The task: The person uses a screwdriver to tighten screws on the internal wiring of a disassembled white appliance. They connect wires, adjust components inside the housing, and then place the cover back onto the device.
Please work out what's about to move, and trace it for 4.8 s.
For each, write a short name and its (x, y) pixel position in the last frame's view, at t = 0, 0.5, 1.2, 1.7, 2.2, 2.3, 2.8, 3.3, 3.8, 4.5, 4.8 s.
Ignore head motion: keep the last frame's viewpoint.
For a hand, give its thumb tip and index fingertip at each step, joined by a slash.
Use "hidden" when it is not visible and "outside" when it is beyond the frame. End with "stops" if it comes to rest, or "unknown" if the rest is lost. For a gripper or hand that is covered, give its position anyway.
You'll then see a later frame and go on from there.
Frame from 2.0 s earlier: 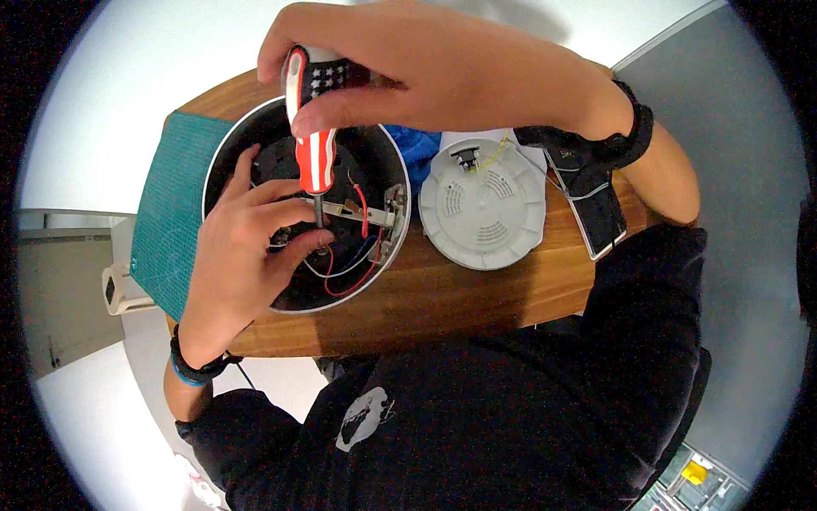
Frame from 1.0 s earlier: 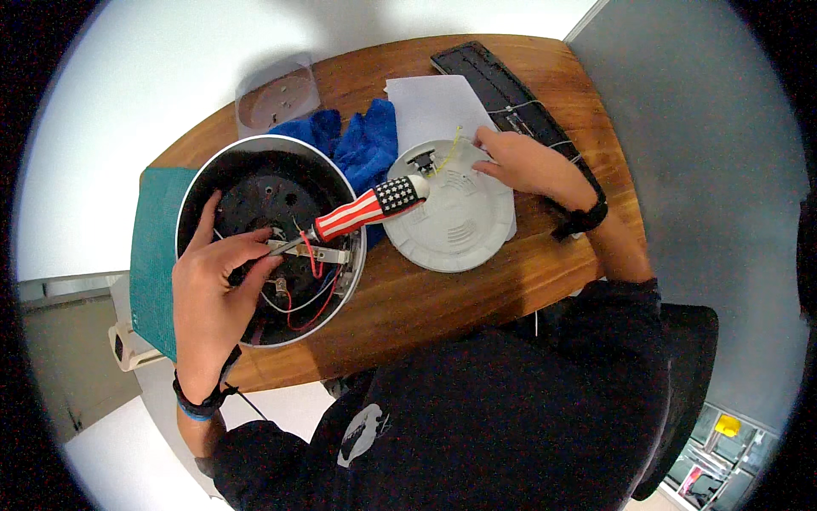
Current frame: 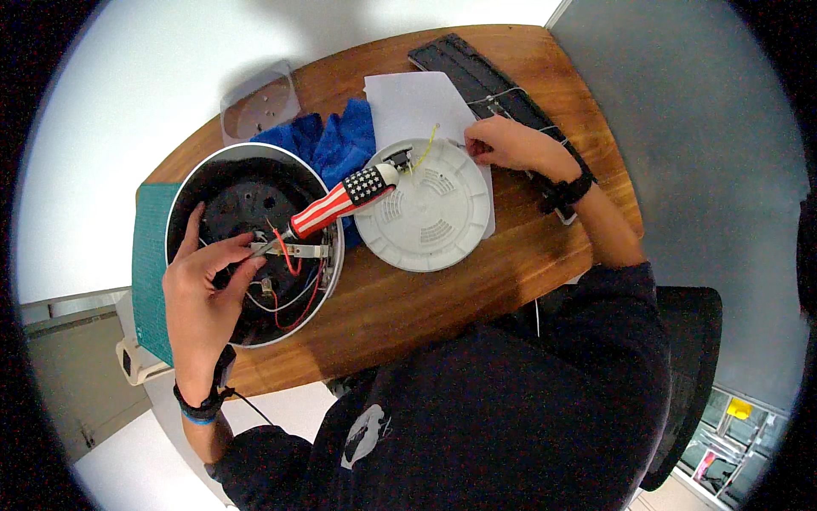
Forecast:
stars-and-stripes screwdriver: (328, 208) (330, 209) (325, 207) (327, 204) (330, 198) (333, 184) (312, 152) (284, 205) (276, 250) (273, 223) (281, 207)
clear plastic screw container: (260, 105) (260, 105) (286, 91) (338, 75) (322, 80) stops
left hand: (250, 263)/(245, 249) (253, 264)/(249, 251) (256, 263)/(247, 251) (257, 260)/(249, 251) (274, 274)/(259, 251) (275, 289)/(260, 250) (280, 288)/(264, 234) (274, 294)/(262, 243) (275, 285)/(263, 249) stops
right hand: (477, 157)/(475, 151) (391, 88)/(390, 81) (316, 106)/(320, 99) (372, 88)/(360, 81) (368, 208)/(335, 176) (363, 193)/(329, 164) (369, 154)/(300, 138) (327, 206)/(282, 203) (312, 255)/(280, 256) (311, 209)/(255, 206) (315, 194)/(262, 182)

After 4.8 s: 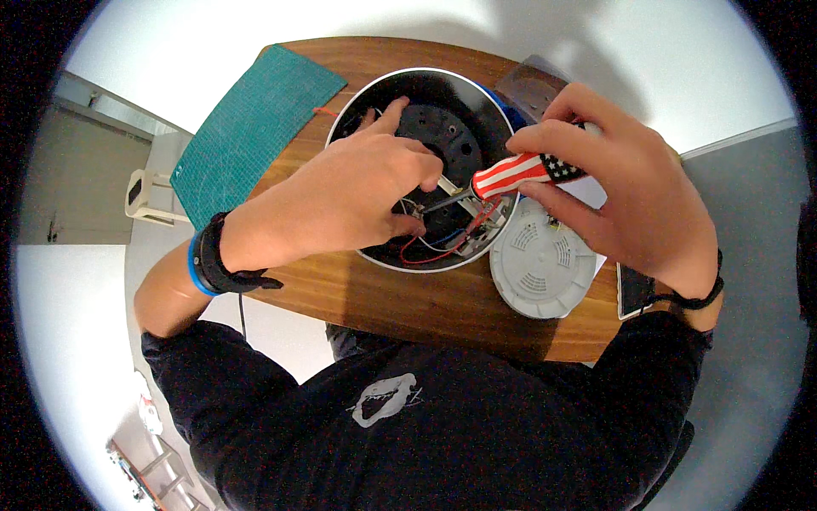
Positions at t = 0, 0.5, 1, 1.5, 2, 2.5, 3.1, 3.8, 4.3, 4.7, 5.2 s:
stars-and-stripes screwdriver: (513, 174) (498, 206) (495, 233) (490, 242) (499, 200) (506, 186) (499, 191) (498, 198) (495, 217) (503, 221) (509, 205)
right hand: (541, 186)/(525, 146) (516, 237)/(490, 204) (506, 291)/(519, 219) (523, 300)/(493, 261) (553, 248)/(539, 219) (569, 215)/(533, 181) (557, 241)/(534, 207) (553, 249)/(530, 213) (559, 243)/(518, 211) (546, 272)/(521, 237) (564, 240)/(536, 195)

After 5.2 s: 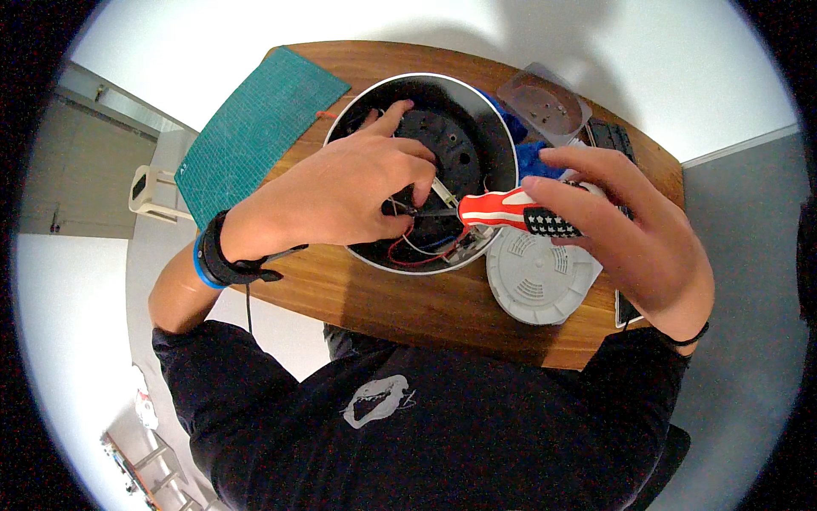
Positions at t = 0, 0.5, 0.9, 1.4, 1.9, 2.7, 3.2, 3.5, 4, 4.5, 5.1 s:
stars-and-stripes screwdriver: (502, 210) (500, 225) (500, 234) (492, 240) (496, 231) (586, 117) (531, 168) hidden hidden hidden hidden
left hand: (401, 220)/(409, 196) (400, 215)/(404, 201) (394, 213)/(407, 200) (395, 213)/(407, 199) (394, 206)/(419, 175) (416, 178)/(425, 169) (411, 171)/(423, 162) (416, 166)/(438, 148) (419, 159)/(432, 146) (413, 196)/(420, 187) (417, 201)/(435, 183)
right hand: (557, 245)/(528, 200) (550, 272)/(524, 242) (563, 250)/(529, 209) (535, 279)/(513, 254) (539, 276)/(512, 263) (614, 146)/(617, 122) (547, 165)/(539, 140) (501, 162)/(500, 138) (450, 190)/(450, 174) (450, 192)/(445, 181) (454, 194)/(451, 186)

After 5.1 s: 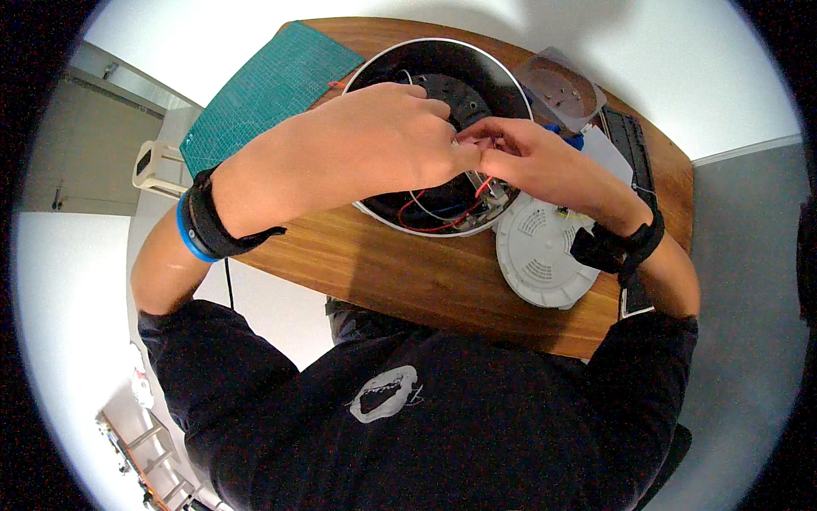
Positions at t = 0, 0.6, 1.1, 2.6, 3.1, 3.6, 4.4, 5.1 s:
left hand: (423, 166)/(444, 148) (414, 164)/(418, 152) (406, 170)/(414, 163) (407, 171)/(407, 160) (398, 178)/(393, 169) (400, 181)/(394, 171) (401, 175)/(412, 156) (391, 176)/(397, 165)
right hand: (464, 161)/(460, 156) (462, 152)/(458, 151) (464, 151)/(458, 152) (464, 145)/(459, 141) (457, 145)/(455, 145) (456, 147)/(453, 143) (460, 148)/(464, 123) (529, 215)/(492, 153)

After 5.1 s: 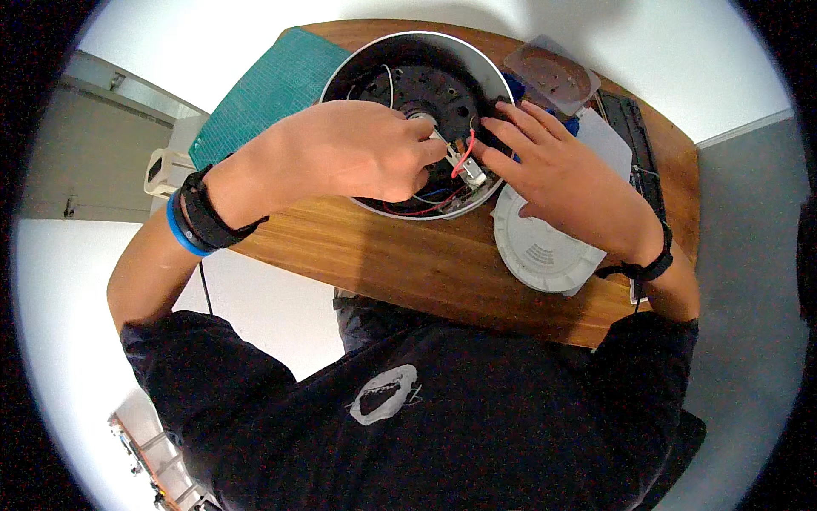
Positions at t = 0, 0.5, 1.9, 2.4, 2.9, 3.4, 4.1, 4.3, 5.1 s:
right hand: (523, 202)/(481, 143) (507, 192)/(478, 140) (505, 186)/(474, 141) (500, 183)/(473, 142) (500, 186)/(473, 143) (501, 192)/(473, 142) unknown

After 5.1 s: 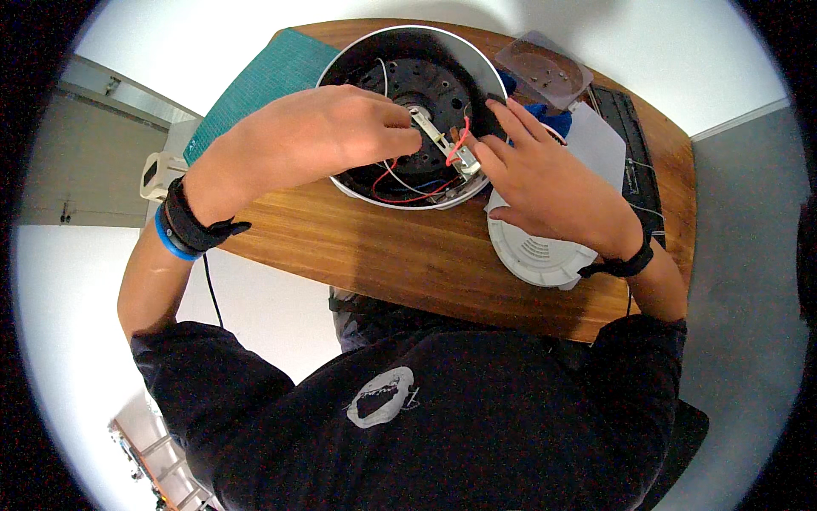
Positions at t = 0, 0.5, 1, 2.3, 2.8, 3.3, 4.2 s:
stars-and-stripes screwdriver: (546, 129) (546, 129) (546, 129) (546, 129) (516, 114) (532, 92) (278, 133)
left hand: (373, 155)/(394, 141) (379, 146)/(399, 132) (431, 148)/(431, 117) (371, 162)/(395, 123) (352, 141)/(374, 93) (364, 143)/(388, 90) (335, 197)/(395, 87)
right hand: (495, 211)/(469, 134) (493, 206)/(468, 135) (491, 130)/(474, 102) (539, 96)/(545, 91) (537, 133)/(530, 107) (574, 91)/(568, 81) (451, 141)/(411, 128)

